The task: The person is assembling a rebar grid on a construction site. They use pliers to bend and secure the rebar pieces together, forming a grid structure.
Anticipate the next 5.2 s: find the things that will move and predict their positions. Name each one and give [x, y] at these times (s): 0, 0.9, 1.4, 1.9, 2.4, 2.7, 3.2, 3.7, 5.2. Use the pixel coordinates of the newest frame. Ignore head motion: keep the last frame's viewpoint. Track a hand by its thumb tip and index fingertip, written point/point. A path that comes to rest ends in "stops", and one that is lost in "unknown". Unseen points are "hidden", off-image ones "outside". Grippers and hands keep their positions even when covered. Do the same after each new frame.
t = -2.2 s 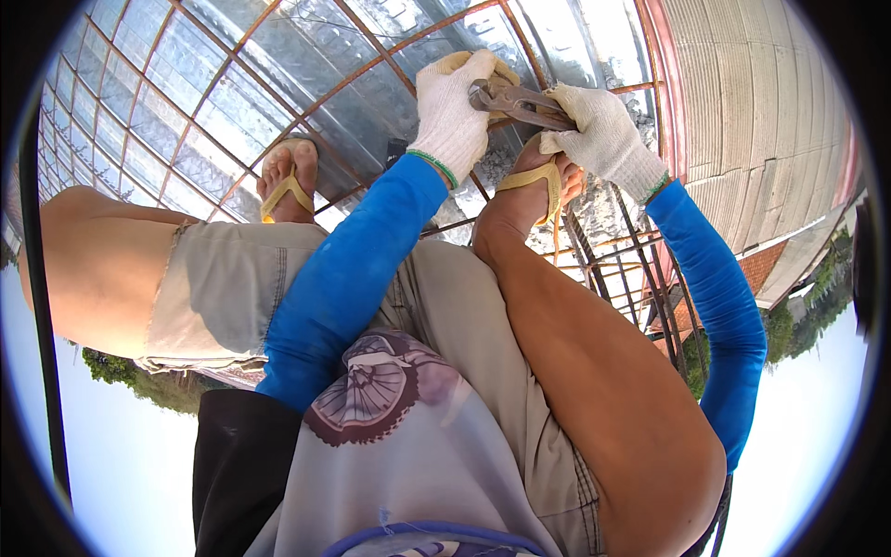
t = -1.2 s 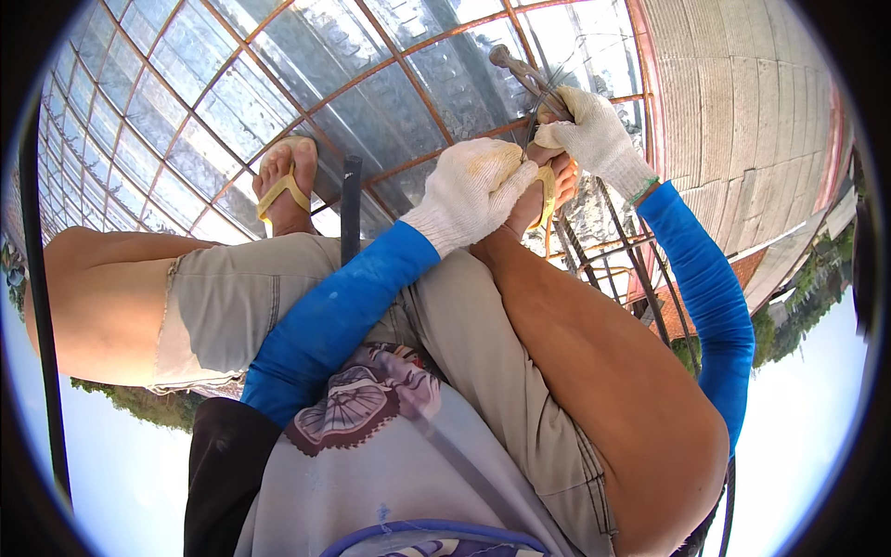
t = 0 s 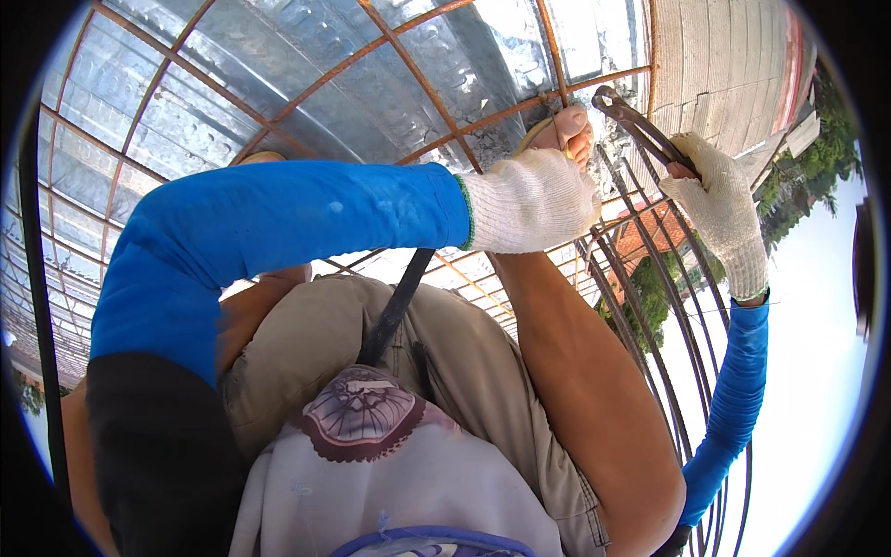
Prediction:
rusty long-handled steel pliers: [643, 131] [597, 141] [594, 143] [596, 145] [601, 153] [608, 150] [603, 150] [627, 151] [607, 151]
left hand: [553, 210]/[566, 203] [579, 168]/[573, 189] [580, 147]/[580, 176] [581, 140]/[577, 165] [586, 165]/[578, 185] [588, 148]/[568, 161] [592, 141]/[587, 159] [608, 118]/[605, 160] [588, 147]/[596, 165]
right hand: [675, 182]/[671, 153] [637, 194]/[626, 193] [620, 176]/[613, 184] [617, 175]/[601, 175] [619, 210]/[604, 171] [649, 203]/[619, 160] [640, 213]/[617, 173] [658, 191]/[628, 149] [633, 231]/[619, 181]

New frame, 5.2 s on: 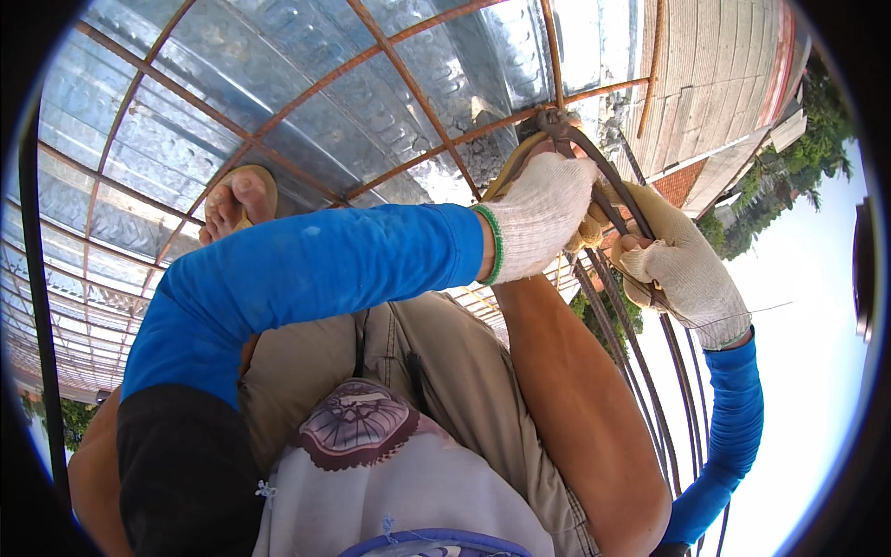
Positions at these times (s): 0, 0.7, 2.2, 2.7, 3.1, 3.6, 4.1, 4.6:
rusty long-handled steel pliers: [601, 167] [610, 199] [607, 187] [594, 199] [555, 143] [561, 142] [563, 150] [569, 146]
left hand: [583, 160]/[588, 178] [579, 138]/[578, 158] [559, 133]/[593, 150] [568, 128]/[588, 161] [579, 125]/[589, 165] [591, 134]/[607, 164] [583, 148]/[601, 162] [595, 135]/[610, 172]
right hand: [625, 253]/[613, 199] [618, 250]/[626, 225] [630, 241]/[644, 228] [592, 264]/[608, 244] [594, 260]/[607, 255] [612, 237]/[624, 227] [600, 239]/[618, 221] [628, 203]/[644, 174]

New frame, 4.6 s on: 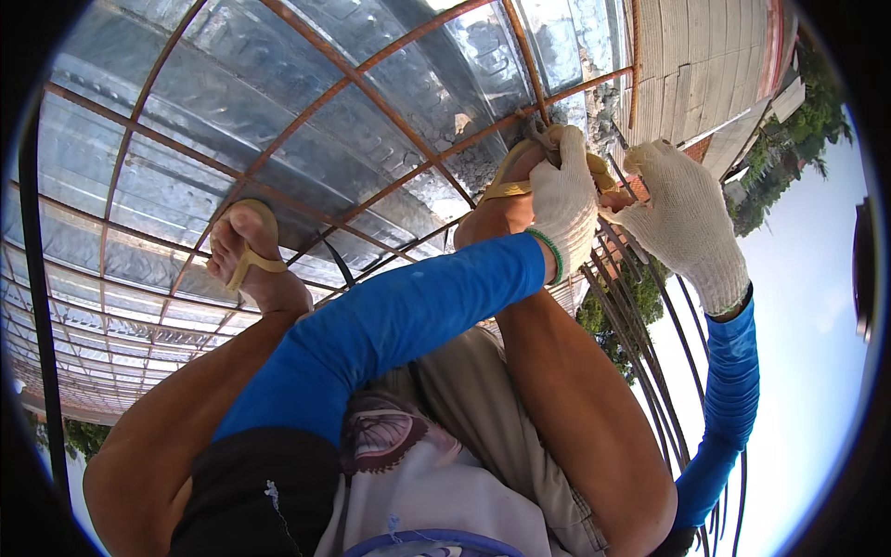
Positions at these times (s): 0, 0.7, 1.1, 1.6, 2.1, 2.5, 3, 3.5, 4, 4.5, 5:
rusty long-handled steel pliers: [554, 146] [596, 209] [582, 212] [552, 160] [554, 159] [576, 213] [564, 178] [568, 178] [558, 172] [548, 164] [565, 182]
left hand: [580, 131]/[600, 168] [573, 137]/[584, 164] [572, 127]/[578, 161] [571, 139]/[590, 172] [570, 133]/[594, 166] [581, 147]/[600, 184] [598, 188]/[588, 192] [595, 168]/[588, 190] [586, 164]/[586, 180] [573, 140]/[590, 175] [594, 169]/[589, 181]
right hand: [618, 198]/[633, 167] [594, 250]/[604, 245] [580, 271]/[582, 265] [585, 245]/[597, 229] [596, 251]/[606, 235] [578, 286]/[573, 267] [593, 266]/[574, 256] [611, 253]/[587, 249] [578, 268]/[564, 271] [582, 275]/[600, 251] [584, 280]/[587, 267]

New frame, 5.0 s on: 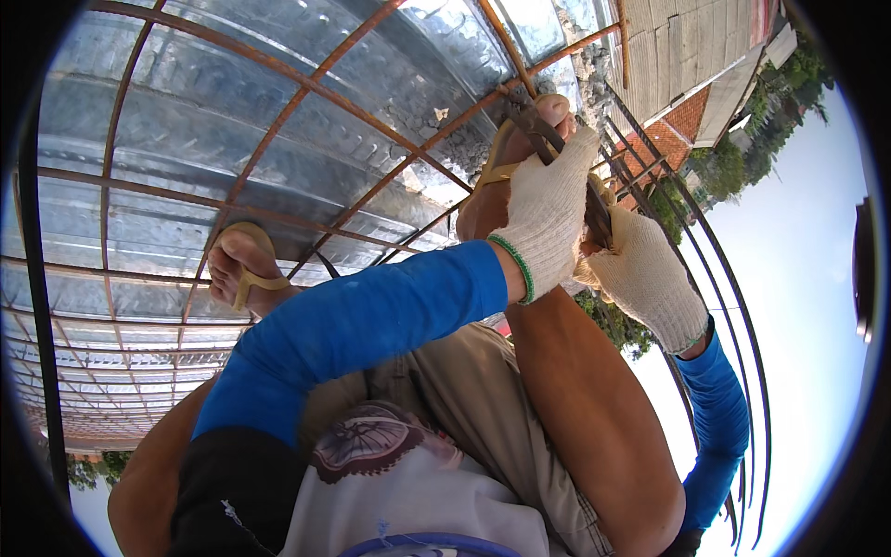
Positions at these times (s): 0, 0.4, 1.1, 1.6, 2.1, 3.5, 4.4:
rusty long-handled steel pliers: [562, 155] [556, 152] [575, 174] [572, 163] [570, 157] [564, 54] [583, 150]
left hand: [592, 138]/[589, 151] [598, 150]/[590, 171] [586, 131]/[597, 160] [562, 158]/[563, 169] [559, 151]/[553, 157] [562, 163]/[556, 149] [595, 196]/[599, 224]
right hand: [594, 256]/[596, 241] [596, 248]/[582, 239] [586, 267]/[567, 236] [603, 206]/[601, 183] [586, 194]/[590, 163] [774, 251]/[799, 199] [632, 186]/[624, 147]

